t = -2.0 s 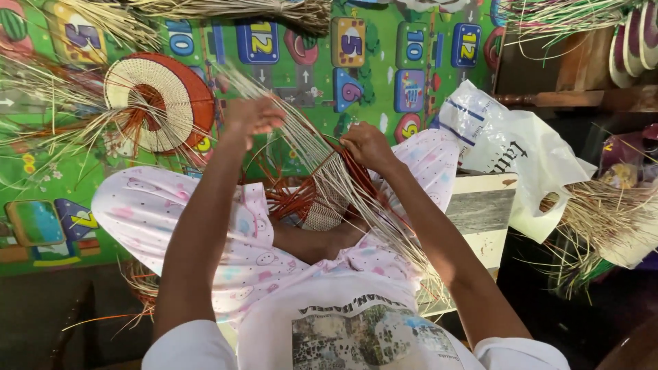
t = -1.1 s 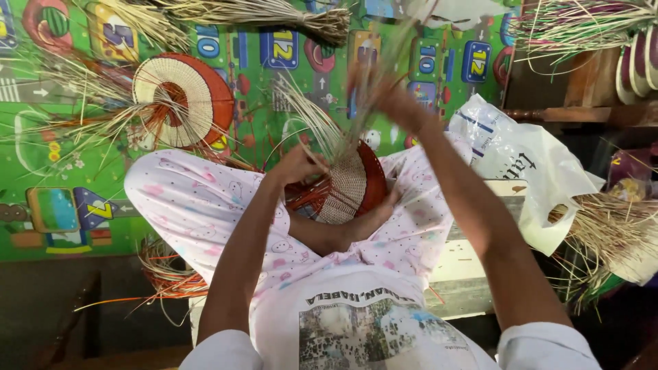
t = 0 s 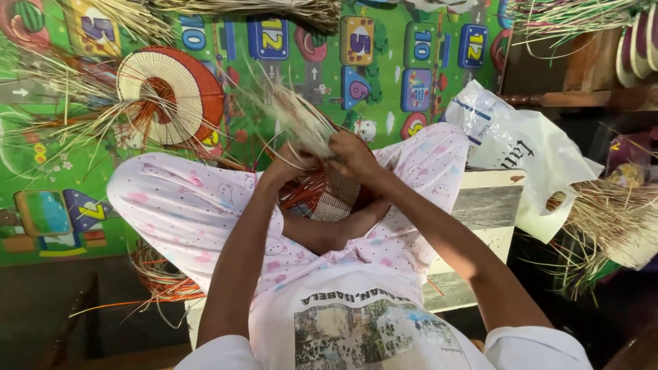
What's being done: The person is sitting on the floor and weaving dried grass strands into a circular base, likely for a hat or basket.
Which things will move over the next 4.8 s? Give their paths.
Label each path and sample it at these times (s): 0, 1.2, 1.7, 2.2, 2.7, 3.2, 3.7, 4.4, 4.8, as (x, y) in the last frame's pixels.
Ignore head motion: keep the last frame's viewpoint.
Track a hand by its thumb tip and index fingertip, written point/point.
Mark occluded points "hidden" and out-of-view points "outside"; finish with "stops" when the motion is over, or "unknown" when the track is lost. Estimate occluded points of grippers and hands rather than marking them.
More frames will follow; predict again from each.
left hand: (327, 162)/(324, 158) (331, 163)/(327, 155) (331, 160)/(329, 153) (334, 157)/(327, 155) (334, 155)/(328, 151) (340, 156)/(333, 149) (345, 155)/(336, 143) (341, 148)/(336, 138) (344, 151)/(341, 142)
right hand: (324, 162)/(334, 155) (334, 160)/(340, 151) (336, 159)/(343, 153) (331, 159)/(338, 152) (326, 149)/(335, 140) (321, 134)/(333, 135) (332, 146)/(339, 142) (334, 149)/(346, 146) (324, 133)/(339, 132)

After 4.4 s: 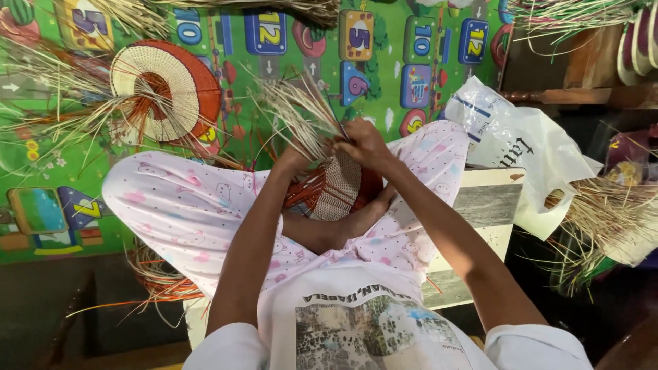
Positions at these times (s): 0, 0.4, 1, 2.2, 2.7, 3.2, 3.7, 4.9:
left hand: (341, 147)/(336, 137) (345, 150)/(341, 141) (343, 155)/(340, 149) (336, 151)/(338, 139) (349, 148)/(346, 140) (352, 148)/(345, 142) (358, 143)/(347, 140) (344, 143)/(344, 138)
right hand: (334, 148)/(346, 145) (325, 132)/(340, 131) (334, 134)/(344, 130) (348, 147)/(354, 142) (331, 125)/(336, 117) (348, 141)/(353, 138) (349, 146)/(355, 145) (351, 147)/(357, 145)

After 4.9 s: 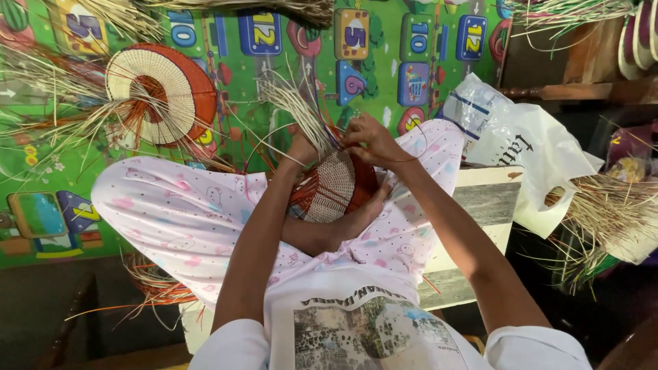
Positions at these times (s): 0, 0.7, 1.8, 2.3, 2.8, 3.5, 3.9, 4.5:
left hand: (336, 145)/(336, 140) (346, 139)/(342, 136) (344, 140)/(339, 140) (336, 133)/(328, 136) (261, 104)/(257, 104) (229, 45)/(236, 52) (136, 10)/(125, 22) (340, 132)/(338, 130)
right hand: (342, 149)/(347, 147) (344, 144)/(346, 139) (328, 122)/(327, 116) (338, 108)/(336, 117) (346, 176)/(353, 161) (408, 173)/(406, 168) (447, 292)/(435, 287) (371, 137)/(365, 136)

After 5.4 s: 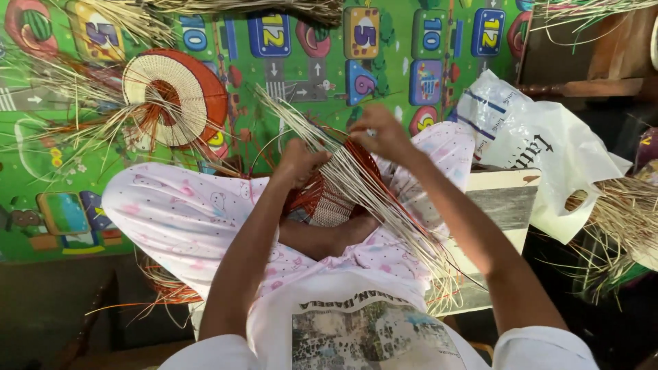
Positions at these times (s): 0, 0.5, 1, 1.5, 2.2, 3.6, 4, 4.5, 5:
red and cream woven grass piece with loose strands: (336, 187) (332, 190) (331, 190) (332, 194) (324, 192) (339, 186) stops
left hand: (324, 157)/(318, 154) (330, 156)/(323, 155) (338, 153)/(315, 160) (330, 161)/(325, 155) (334, 149)/(307, 159) (144, 33)/(128, 44) (348, 145)/(355, 134) (344, 143)/(341, 140) (345, 135)/(339, 136)
right hand: (358, 130)/(353, 124) (338, 146)/(340, 142) (317, 108)/(317, 105) (339, 152)/(340, 148) (312, 77)/(314, 86) (352, 152)/(350, 146) (354, 130)/(351, 135) (345, 129)/(344, 133) (341, 134)/(347, 143)

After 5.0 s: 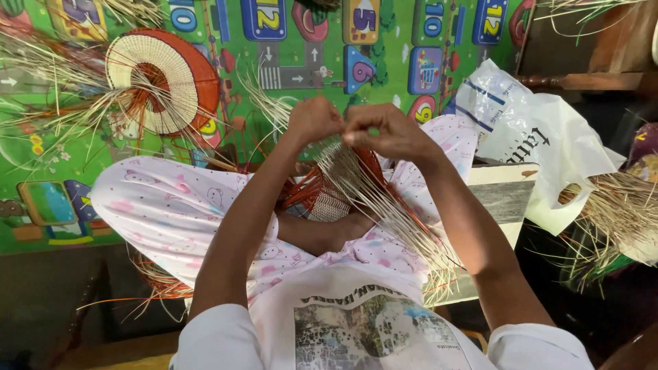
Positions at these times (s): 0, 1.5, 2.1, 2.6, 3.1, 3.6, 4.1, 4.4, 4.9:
red and cream woven grass piece with loose strands: (335, 185) (335, 182) (338, 184) (331, 183) (337, 182) (338, 186) (338, 183) (323, 194) (331, 179)
left hand: (344, 127)/(338, 128) (343, 131)/(328, 127) (350, 102)/(348, 128) (296, 186)/(294, 193) (290, 191)/(283, 189) (176, 207)/(178, 190) (228, 270)/(227, 260) (237, 317)/(236, 307) (306, 121)/(306, 137)
right hand: (344, 129)/(350, 138) (345, 105)/(344, 117) (384, 35)/(373, 48) (342, 127)/(344, 126) (306, 213)/(293, 200) (311, 203)/(293, 193) (306, 198)/(293, 192) (322, 167)/(312, 156) (342, 129)/(344, 130)

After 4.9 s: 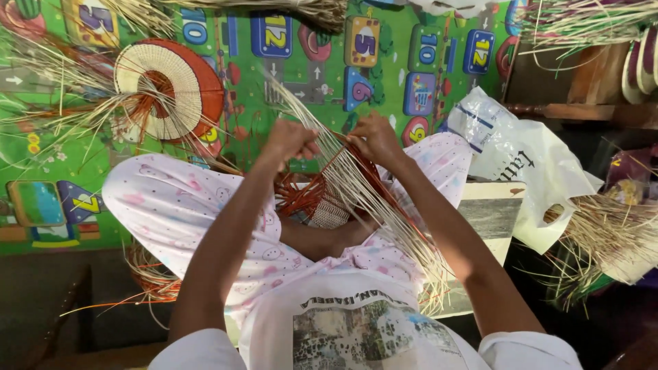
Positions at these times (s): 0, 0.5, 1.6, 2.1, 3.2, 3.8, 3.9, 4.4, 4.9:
left hand: (318, 132)/(317, 147) (320, 172)/(319, 175) (322, 178)/(322, 173) (321, 180)/(321, 175) (332, 178)/(322, 168) (314, 181)/(311, 173) (318, 180)/(314, 171) (328, 171)/(321, 167) (332, 175)/(326, 168)
right hand: (348, 142)/(350, 143) (349, 136)/(348, 147) (358, 160)/(353, 140) (341, 143)/(337, 138) (335, 174)/(337, 171) (338, 171)/(343, 170) (329, 162)/(339, 160) (333, 163)/(343, 163) (325, 162)/(340, 159)

